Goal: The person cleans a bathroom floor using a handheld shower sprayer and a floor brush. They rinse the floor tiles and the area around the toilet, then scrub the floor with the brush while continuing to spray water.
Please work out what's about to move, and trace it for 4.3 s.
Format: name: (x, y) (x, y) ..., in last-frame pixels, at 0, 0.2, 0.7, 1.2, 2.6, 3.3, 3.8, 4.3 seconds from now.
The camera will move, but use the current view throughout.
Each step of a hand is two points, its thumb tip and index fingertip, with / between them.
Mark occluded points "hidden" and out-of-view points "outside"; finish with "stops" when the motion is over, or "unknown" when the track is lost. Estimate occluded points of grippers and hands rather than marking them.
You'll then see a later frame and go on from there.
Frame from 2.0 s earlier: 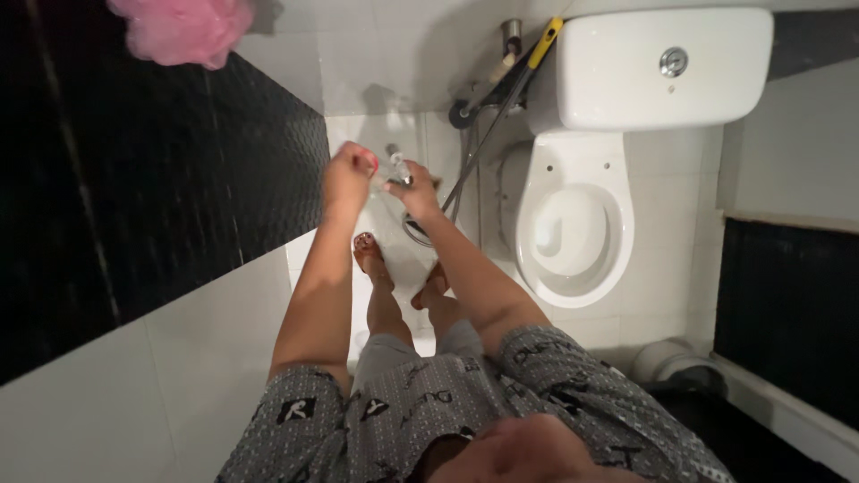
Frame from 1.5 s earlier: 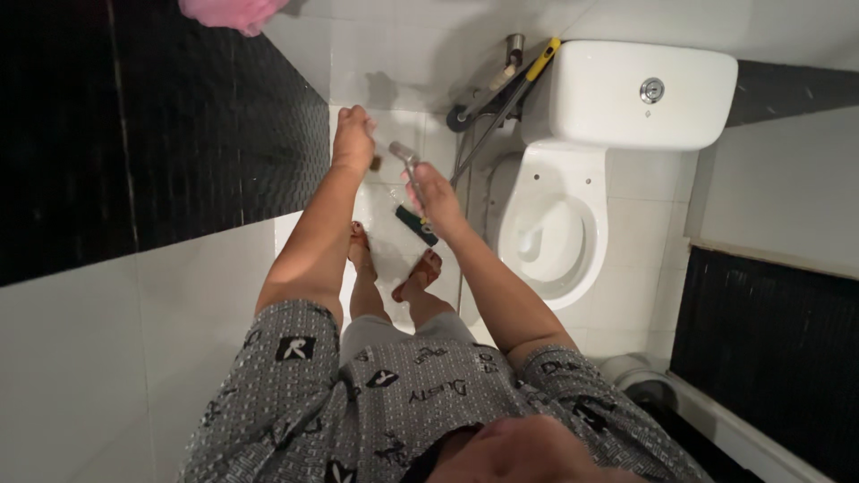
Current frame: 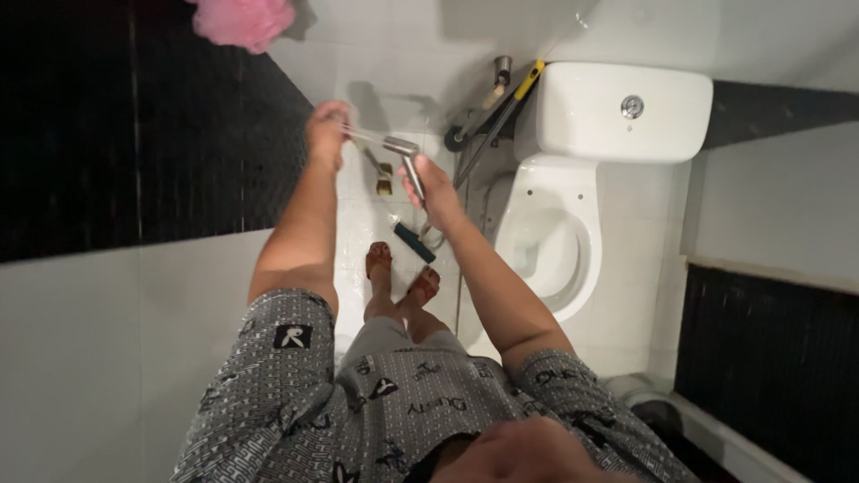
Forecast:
chrome handheld sprayer: (408, 164) (398, 156) (418, 143) (447, 151) (503, 169) (435, 149) (440, 151) (467, 145)
long-handled toilet brush with yellowish head: (366, 153) (342, 134) (312, 101) (312, 97) (311, 88) stops
black plunger with pale handle: (479, 110) (479, 110) (479, 110) (479, 110) (462, 123) (307, 104) (320, 103) (304, 101)
left hand: (342, 109)/(345, 103) (308, 72)/(309, 69) (265, 26)/(259, 17) (264, 33)/(257, 29) (470, 96)/(465, 101) (265, 48)/(267, 43) (259, 29)/(257, 31) (417, 131)/(425, 129)
right hand: (424, 157)/(404, 172) (412, 150)/(392, 165) (432, 141)/(410, 153) (463, 150)/(438, 160) (508, 163)/(493, 179) (448, 146)/(429, 161) (452, 152)/(432, 162) (481, 141)/(457, 140)

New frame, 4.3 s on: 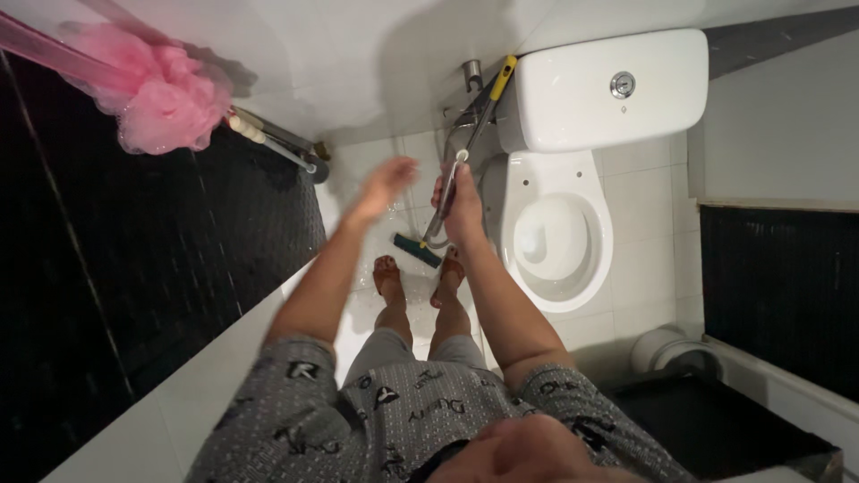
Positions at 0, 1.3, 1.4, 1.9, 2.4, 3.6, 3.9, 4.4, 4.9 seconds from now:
chrome handheld sprayer: (454, 172) (431, 176) (453, 182) (482, 156) (417, 171) (697, 220) (715, 209) (730, 205) (747, 223)
green floor brush with long yellow-grip handle: (464, 153) (493, 318) (490, 332) (526, 384) (469, 290) (687, 352) (735, 241) (744, 201) (729, 194)
left hand: (397, 162)/(405, 156) (427, 185)/(430, 194) (444, 187)/(445, 198) (473, 152)/(471, 170) (404, 158)/(416, 184) (694, 230)/(667, 228) (716, 218)/(694, 219) (731, 213)/(709, 217) (749, 225)/(724, 228)
right hand: (468, 166)/(442, 168) (518, 354)/(513, 336) (512, 374)/(508, 358) outside/(531, 455) (490, 377)/(480, 364) (649, 411)/(649, 400) (729, 309)/(726, 294) (746, 276)/(741, 258) (720, 266)/(721, 247)

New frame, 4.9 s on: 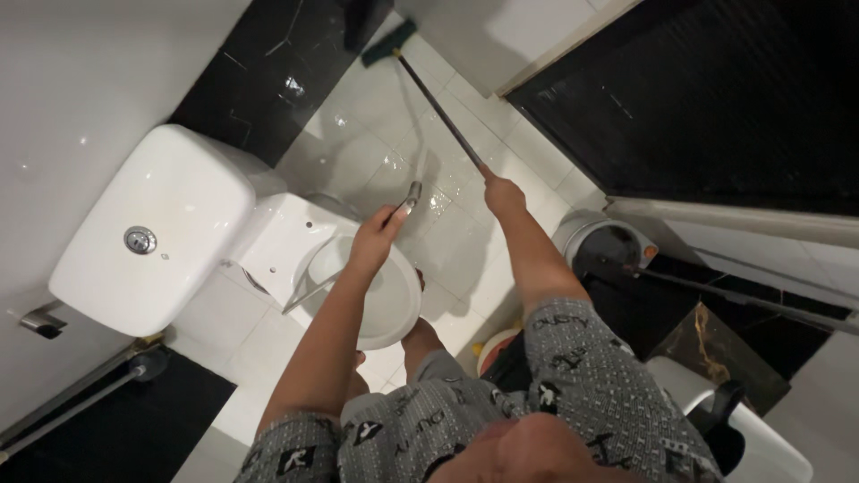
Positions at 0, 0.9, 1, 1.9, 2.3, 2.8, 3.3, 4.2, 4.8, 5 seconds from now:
chrome handheld sprayer: (408, 203) (364, 197) (355, 210) (373, 191) (361, 193) (329, 226) (343, 226) (344, 234) (391, 233) (388, 244)
green floor brush with long yellow-grip handle: (446, 121) (437, 174) (439, 225) (432, 147) (396, 182) (387, 195) (408, 191) (470, 246) (467, 264) (473, 300)
left hand: (401, 213)/(398, 218) (359, 214)/(360, 215) (351, 221)/(352, 223) (366, 205)/(366, 203) (355, 208)/(356, 205) (325, 240)/(328, 242) (338, 244)/(339, 245) (341, 245)/(344, 246) (383, 242)/(383, 245) (379, 255)/(379, 260)
right hand: (494, 191)/(486, 169) (465, 250)/(464, 235) (477, 287)/(474, 268) (449, 219)/(449, 200) (426, 240)/(424, 222) (433, 259)/(428, 236) (483, 243)/(471, 224) (539, 297)/(537, 292) (503, 340)/(501, 318) (492, 385)/(495, 364)

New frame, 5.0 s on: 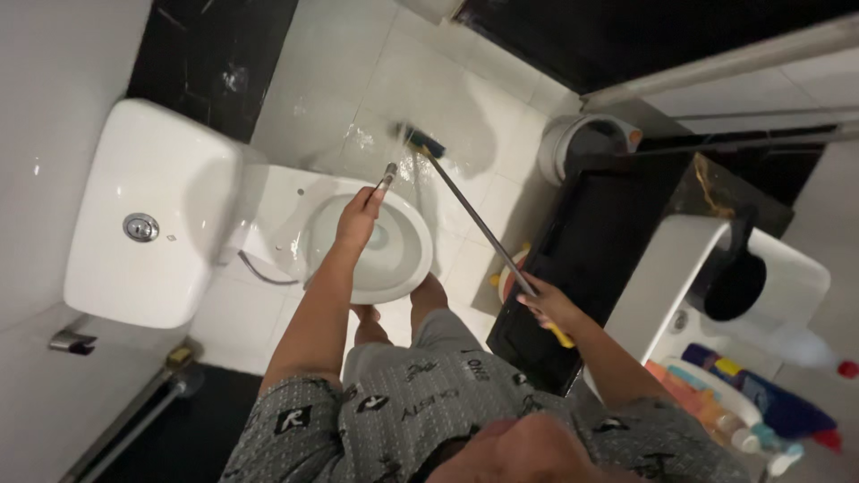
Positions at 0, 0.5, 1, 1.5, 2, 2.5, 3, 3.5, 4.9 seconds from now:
chrome handheld sprayer: (385, 181) (382, 208) (390, 190) (421, 188) (451, 204) (479, 230) (495, 237) (498, 225) (458, 198)
green floor brush with long yellow-grip handle: (481, 223) (457, 225) (466, 233) (474, 231) (491, 237) (494, 261) (520, 233) (516, 221) (493, 148)
left hand: (380, 193)/(381, 201) (376, 217)/(376, 226) (385, 199)/(387, 204) (416, 200)/(414, 200) (445, 211)/(441, 214) (471, 235)/(466, 235) (487, 241)/(480, 239) (491, 232)/(484, 231) (450, 212)/(447, 221)
right hand: (521, 295)/(518, 278) (488, 297)/(483, 271) (491, 286)/(499, 274) (498, 282)/(502, 264) (508, 296)/(510, 278) (492, 321)/(497, 308) (506, 296)/(507, 299) (502, 288)/(514, 278) (490, 213)/(492, 202)

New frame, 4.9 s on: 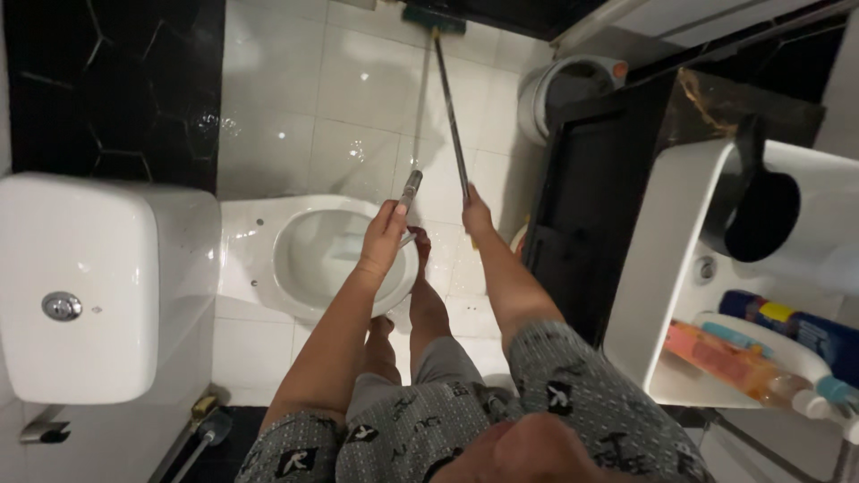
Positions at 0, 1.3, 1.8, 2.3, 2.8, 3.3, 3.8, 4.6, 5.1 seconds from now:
chrome handheld sprayer: (409, 190) (327, 221) (335, 210) (322, 213) (344, 220) (305, 254) (319, 236) (475, 196) (497, 187)
green floor brush with long yellow-grip handle: (452, 123) (420, 177) (405, 176) (323, 76) (428, 219) (350, 173) (427, 225) (531, 187) (514, 141)
left hand: (402, 208)/(405, 218) (327, 238)/(334, 239) (333, 224)/(341, 227) (322, 227)/(334, 232) (342, 240)/(352, 245) (312, 266)/(320, 264) (321, 247)/(334, 252) (468, 205)/(471, 215) (492, 198)/(491, 209)
right hand: (466, 196)/(467, 183) (463, 239)/(467, 259) (452, 222)/(457, 225) (386, 134)/(384, 131) (507, 268)/(504, 258) (425, 212)/(407, 197) (508, 282)/(493, 262) (548, 273)/(549, 256) (527, 222)/(529, 208)

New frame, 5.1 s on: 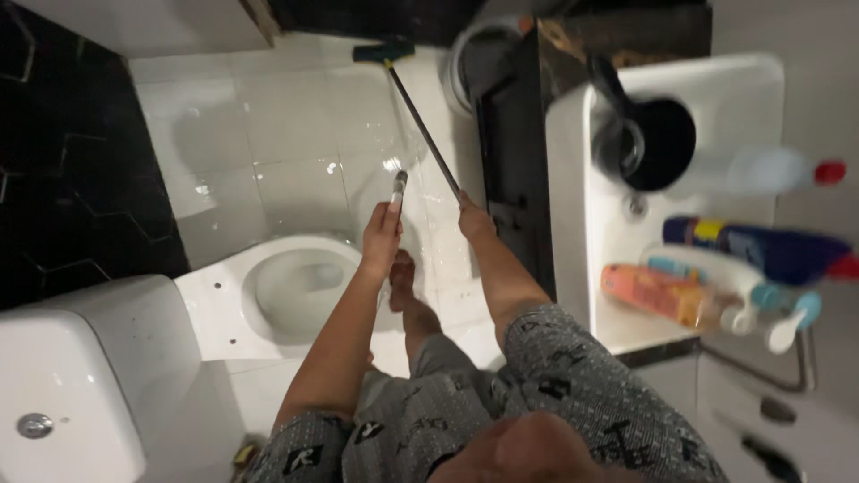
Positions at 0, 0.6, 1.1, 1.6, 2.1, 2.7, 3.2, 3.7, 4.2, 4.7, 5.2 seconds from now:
chrome handheld sprayer: (397, 192) (364, 223) (330, 201) (328, 189) (350, 224) (387, 247) (384, 290) (368, 301) (385, 306) (444, 350) (478, 406)
green floor brush with long yellow-grip handle: (425, 133) (427, 191) (396, 135) (420, 132) (441, 214) (458, 269) (453, 260) (437, 276) (444, 385) (466, 326) (498, 365)
left hand: (394, 204)/(401, 214) (359, 241)/(367, 247) (326, 219)/(336, 225) (328, 204)/(339, 209) (344, 241)/(351, 252) (376, 259)/(381, 269) (376, 299)/(376, 309) (360, 310)/(361, 320) (380, 313)/(379, 324) (435, 361)/(423, 364) (473, 415)/(462, 408)
right hand: (464, 206)/(463, 191) (418, 248)/(417, 242) (371, 146)/(372, 155) (417, 173)/(418, 174) (464, 293)/(465, 280) (470, 344)/(473, 323) (453, 341)/(460, 319) (455, 348)/(455, 328) (480, 470)/(479, 447) (476, 404)/(479, 388) (504, 443)/(506, 430)

